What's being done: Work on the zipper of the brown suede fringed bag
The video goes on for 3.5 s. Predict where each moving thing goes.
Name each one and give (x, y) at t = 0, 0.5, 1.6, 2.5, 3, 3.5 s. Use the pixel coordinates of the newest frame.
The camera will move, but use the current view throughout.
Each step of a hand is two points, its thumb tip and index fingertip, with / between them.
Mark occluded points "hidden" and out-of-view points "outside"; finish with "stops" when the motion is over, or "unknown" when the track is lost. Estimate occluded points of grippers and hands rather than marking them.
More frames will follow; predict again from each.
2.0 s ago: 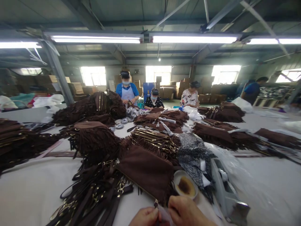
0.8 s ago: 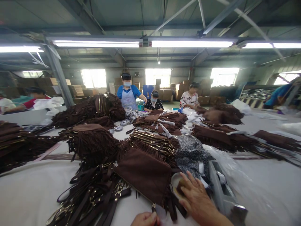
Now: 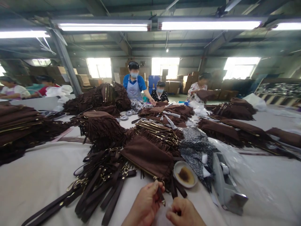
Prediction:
small translucent white wrapping paper: (163, 212) (163, 214) (149, 205) (147, 200) (146, 197) (148, 201)
left hand: (158, 183)/(159, 186) (159, 186)/(160, 190) (144, 197)/(145, 203) (149, 192)/(148, 199) unknown
right hand: (172, 214)/(175, 218) (169, 217)/(173, 222) (150, 201)/(154, 211) (152, 196)/(151, 199) (152, 196)/(147, 195) (152, 202)/(150, 201)

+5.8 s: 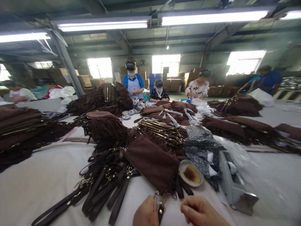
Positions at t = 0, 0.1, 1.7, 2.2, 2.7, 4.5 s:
left hand: (153, 200)/(156, 208) (153, 202)/(156, 209) (158, 199)/(158, 211) (154, 199)/(155, 214) (152, 200)/(155, 213) (157, 203)/(159, 223)
right hand: (176, 207)/(179, 218) (167, 202)/(170, 213) (163, 204)/(162, 201) (164, 195)/(164, 203) (161, 203)/(163, 209) (158, 197)/(158, 211)

